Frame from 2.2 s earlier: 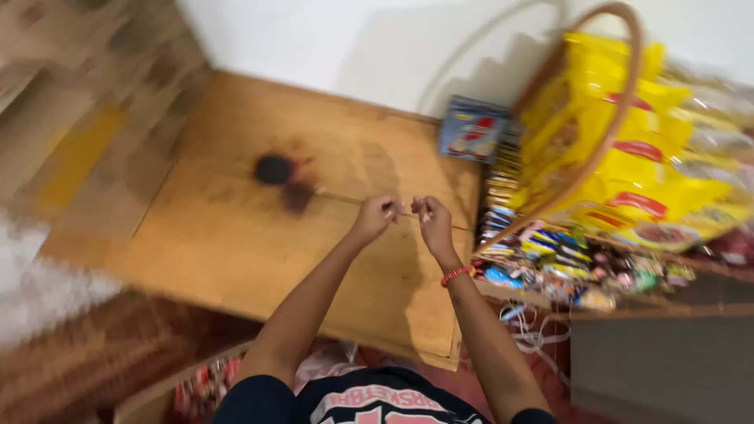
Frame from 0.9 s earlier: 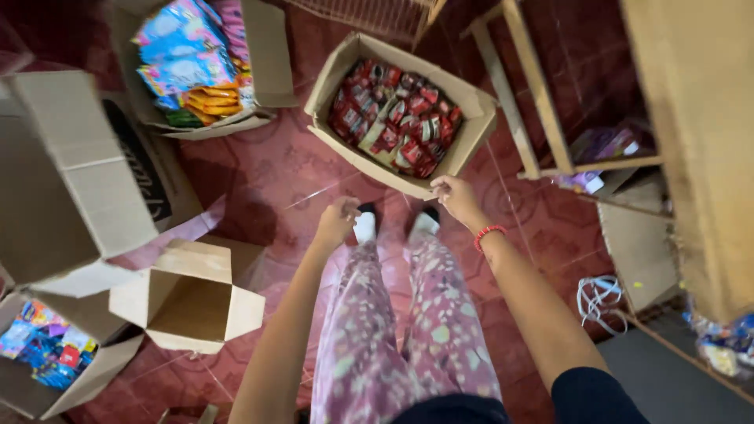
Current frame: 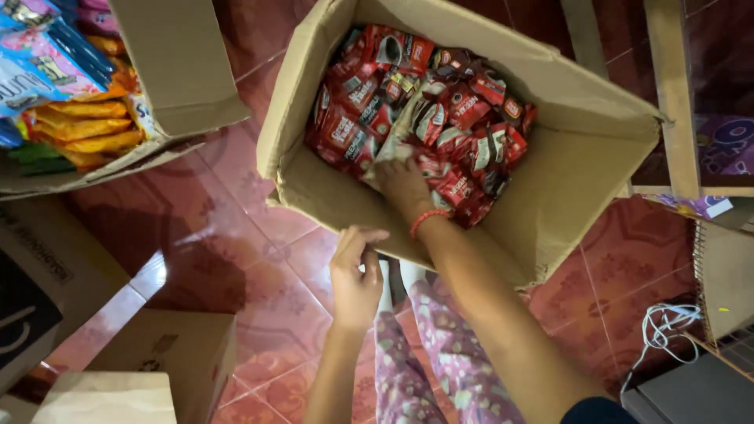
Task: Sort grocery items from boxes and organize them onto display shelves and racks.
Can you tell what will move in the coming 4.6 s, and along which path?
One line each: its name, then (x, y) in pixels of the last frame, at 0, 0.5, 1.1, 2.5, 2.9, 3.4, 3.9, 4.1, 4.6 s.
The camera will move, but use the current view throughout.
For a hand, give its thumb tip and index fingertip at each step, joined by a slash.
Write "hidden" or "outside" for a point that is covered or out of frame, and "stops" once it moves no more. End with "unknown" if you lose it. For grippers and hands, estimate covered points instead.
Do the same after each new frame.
yellow Nescafe sachet strip: (396, 139) (420, 189) (383, 385) hidden hidden hidden hidden hidden hidden
left hand: (366, 254)/(382, 236) (400, 292)/(381, 242) (369, 413)/(380, 389) unknown
right hand: (387, 184)/(377, 165) (479, 240)/(458, 223) (483, 301)/(488, 269) unknown

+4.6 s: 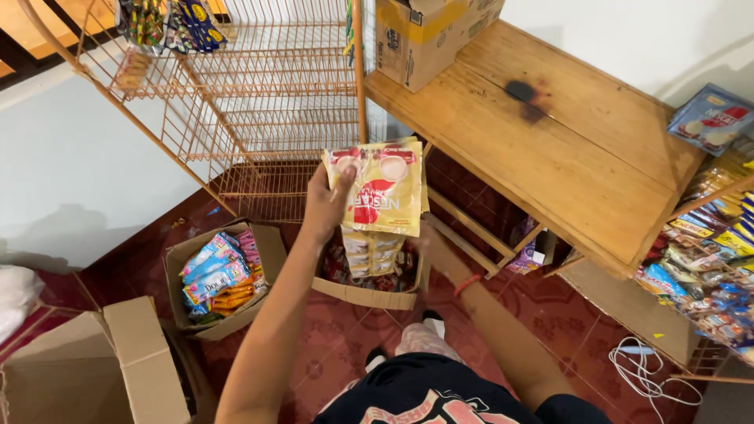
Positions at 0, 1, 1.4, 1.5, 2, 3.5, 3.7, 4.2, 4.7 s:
yellow Nescafe sachet strip: (377, 198) (371, 218) (377, 196) (372, 194) (364, 216) (356, 208) (364, 211) (357, 202) (346, 211)
left hand: (350, 168)/(352, 166) (351, 184)/(358, 179) (353, 165)/(356, 158) (348, 164)/(350, 156) (339, 185)/(346, 181) (327, 182)/(335, 177) (332, 180)/(335, 172) (330, 177)/(336, 178) (312, 181)/(321, 180)
right hand: (405, 237)/(396, 219) (421, 193)/(403, 178) (431, 208)/(414, 186) (409, 227)/(404, 211) (409, 218)/(404, 207) (414, 180)/(417, 187) (409, 171)/(399, 172) (415, 183)/(399, 179) (409, 212)/(398, 216)

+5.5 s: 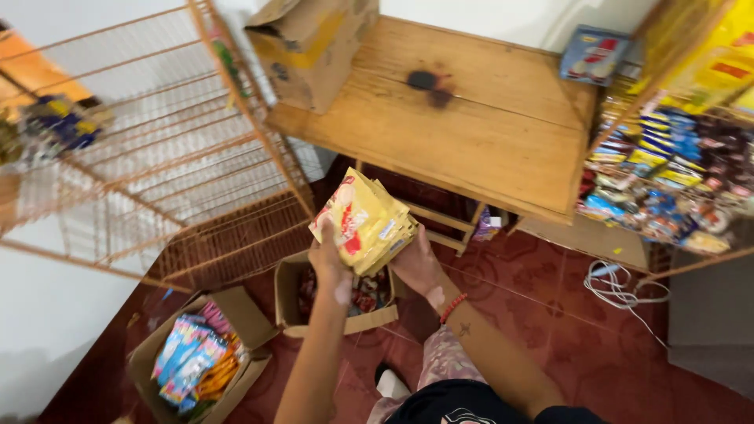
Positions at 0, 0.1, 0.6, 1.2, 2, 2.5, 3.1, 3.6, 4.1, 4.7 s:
yellow Nescafe sachet strip: (364, 221) (380, 215) (489, 190) (526, 188) (553, 165) (551, 159) (541, 137) (562, 119) (589, 108) (591, 95)
left hand: (327, 220)/(334, 217) (352, 212)/(350, 211) (471, 175)/(434, 156) (526, 170)/(516, 165) (536, 173)/(545, 140) (536, 164)/(536, 143) (543, 130)/(536, 120) (558, 113)/(560, 94) (584, 91)/(606, 75) (574, 106)/(569, 74)
right hand: (424, 225)/(390, 214) (434, 226)/(403, 212) (498, 208)/(485, 202) (567, 183)/(539, 181) (551, 182)/(592, 151) (556, 174)/(566, 160) (538, 145)/(528, 147) (551, 127)/(551, 128) (576, 123)/(577, 126) (570, 115)/(608, 120)

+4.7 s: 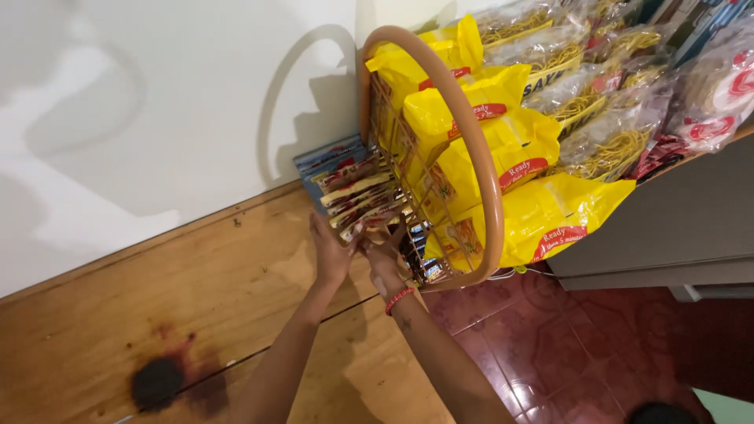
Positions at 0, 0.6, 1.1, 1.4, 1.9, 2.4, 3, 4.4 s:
yellow Nescafe sachet strip: (363, 205) (361, 200) (360, 208) (363, 209) (370, 206) (370, 187) (355, 196) (367, 204)
left hand: (357, 234)/(318, 202) (358, 227)/(320, 187) (350, 227)/(334, 201) (353, 236)/(328, 200) (360, 240)/(321, 203) (352, 261)/(321, 227) (353, 251)/(326, 228) (362, 238)/(319, 213)
right hand: (360, 242)/(402, 215) (367, 234)/(377, 216) (340, 220)/(343, 188) (352, 234)/(362, 201) (363, 249)/(395, 219) (371, 231)/(385, 199) (355, 241)/(357, 208) (382, 263)/(377, 226)

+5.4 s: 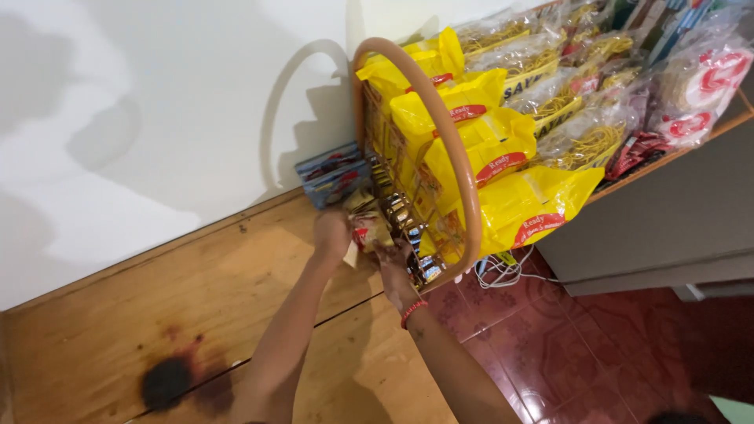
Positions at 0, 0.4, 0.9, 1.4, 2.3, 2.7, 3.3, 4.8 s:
yellow Nescafe sachet strip: (366, 226) (339, 253) (338, 260) (345, 240) (344, 210) (344, 212) (341, 198) hidden
left hand: (346, 233)/(344, 229) (323, 248)/(325, 251) (334, 276)/(332, 273) (322, 238)/(317, 218) (336, 243)/(307, 214) (337, 238)/(304, 208) (328, 240)/(300, 212) outside
right hand: (376, 245)/(393, 239) (352, 263)/(349, 234) (345, 272)/(354, 226) (361, 250)/(348, 216) (365, 253)/(374, 216) (362, 248)/(372, 213) (358, 241)/(363, 212) outside

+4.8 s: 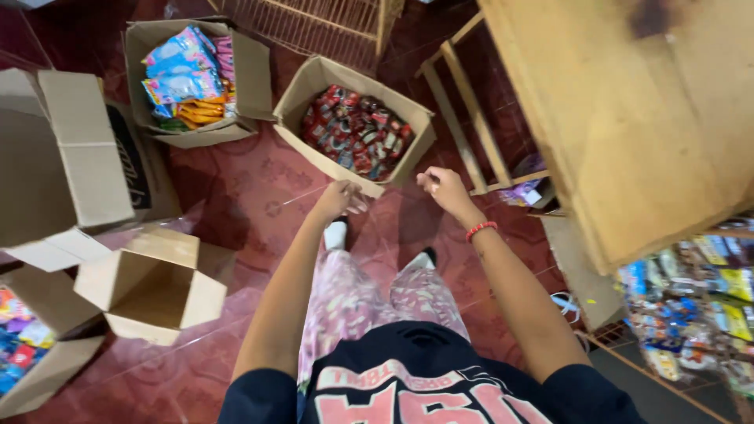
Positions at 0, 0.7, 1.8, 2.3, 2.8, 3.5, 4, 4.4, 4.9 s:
cream Coffee-mate sachet: hidden hidden (346, 160) (328, 127) (321, 120) (326, 123) (334, 148) (384, 111) (560, 225)
blue powdered milk sachet: (346, 157) (346, 157) (346, 157) (346, 157) (349, 153) (350, 156) (375, 188) (417, 181) (626, 331)
left hand: (351, 192)/(361, 187) (315, 182)/(325, 169) (335, 150)/(328, 126) (326, 136)/(314, 120) (321, 133)/(304, 122) (324, 137)/(312, 128) (330, 168)/(335, 156) (395, 167)/(394, 141) (536, 253)/(548, 235)
right hand: (418, 177)/(422, 184) (380, 175)/(375, 173) (354, 160)/(353, 154) (364, 164)/(367, 148) (363, 163)/(359, 148) (348, 155)/(350, 154) (379, 188)/(377, 179) (443, 191)/(453, 165) (618, 337)/(652, 310)

